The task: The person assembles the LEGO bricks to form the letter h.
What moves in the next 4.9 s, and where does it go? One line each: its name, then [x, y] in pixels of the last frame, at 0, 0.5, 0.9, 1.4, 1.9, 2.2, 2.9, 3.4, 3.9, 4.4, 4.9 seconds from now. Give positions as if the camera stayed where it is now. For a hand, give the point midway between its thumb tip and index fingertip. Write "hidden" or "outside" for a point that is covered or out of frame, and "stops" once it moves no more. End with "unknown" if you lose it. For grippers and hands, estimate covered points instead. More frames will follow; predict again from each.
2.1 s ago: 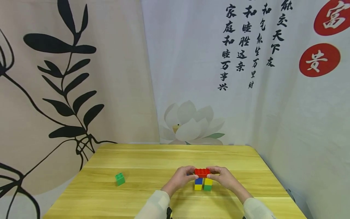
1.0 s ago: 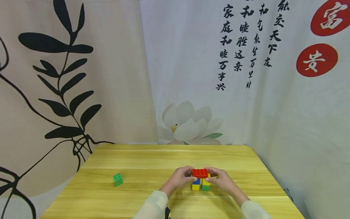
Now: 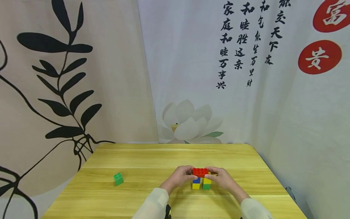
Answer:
long red LEGO brick: [200, 173] [200, 173] [200, 173] [191, 174] [181, 175] [177, 175] stops
blue and yellow LEGO stack: [196, 183] [196, 183] [195, 184] [187, 185] [177, 186] [173, 186] stops
yellow and green LEGO stack: [207, 182] [207, 182] [206, 183] [198, 184] [188, 185] [184, 185] stops
left hand: [194, 175] [194, 175] [194, 175] [186, 177] [176, 176] [171, 177] [169, 177] [170, 177] [169, 177] [168, 179] [162, 177]
right hand: [201, 171] [202, 171] [201, 172] [192, 173] [182, 174] [178, 175] [177, 175] [180, 177] stops

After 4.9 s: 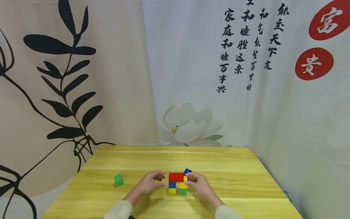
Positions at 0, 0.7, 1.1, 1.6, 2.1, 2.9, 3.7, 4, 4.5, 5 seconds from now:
green square LEGO brick: [119, 180] [119, 180] [119, 180] [119, 180] [119, 180] [119, 180] [118, 179] [120, 177] [130, 170] [141, 166]
left hand: [163, 178] [145, 171] [131, 167] [114, 167] [113, 175] [115, 179] [115, 177] [117, 175] [127, 168] [137, 163]

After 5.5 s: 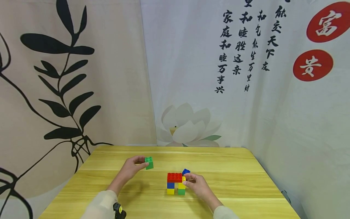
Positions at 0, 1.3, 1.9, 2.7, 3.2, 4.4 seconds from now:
green square LEGO brick: [149, 163] [167, 165] [171, 169] [171, 172] stops
left hand: [145, 160] [163, 163] [167, 167] [168, 170] stops

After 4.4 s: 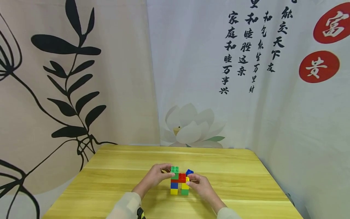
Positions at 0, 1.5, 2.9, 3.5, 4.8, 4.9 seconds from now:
right hand: [183, 179] [183, 179] [192, 172] [189, 173] [192, 166] [192, 165]

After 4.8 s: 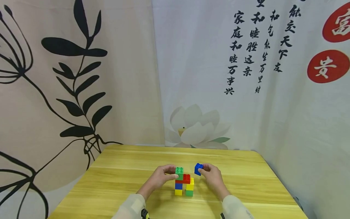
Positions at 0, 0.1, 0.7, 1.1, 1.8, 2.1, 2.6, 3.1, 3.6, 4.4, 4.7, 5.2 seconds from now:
blue square LEGO brick: [199, 169] [198, 168] [198, 163] [195, 162] [185, 161] [182, 162] [179, 165] stops
right hand: [197, 167] [197, 165] [197, 162] [193, 159] [183, 159] [181, 159] [177, 162] [177, 162] stops

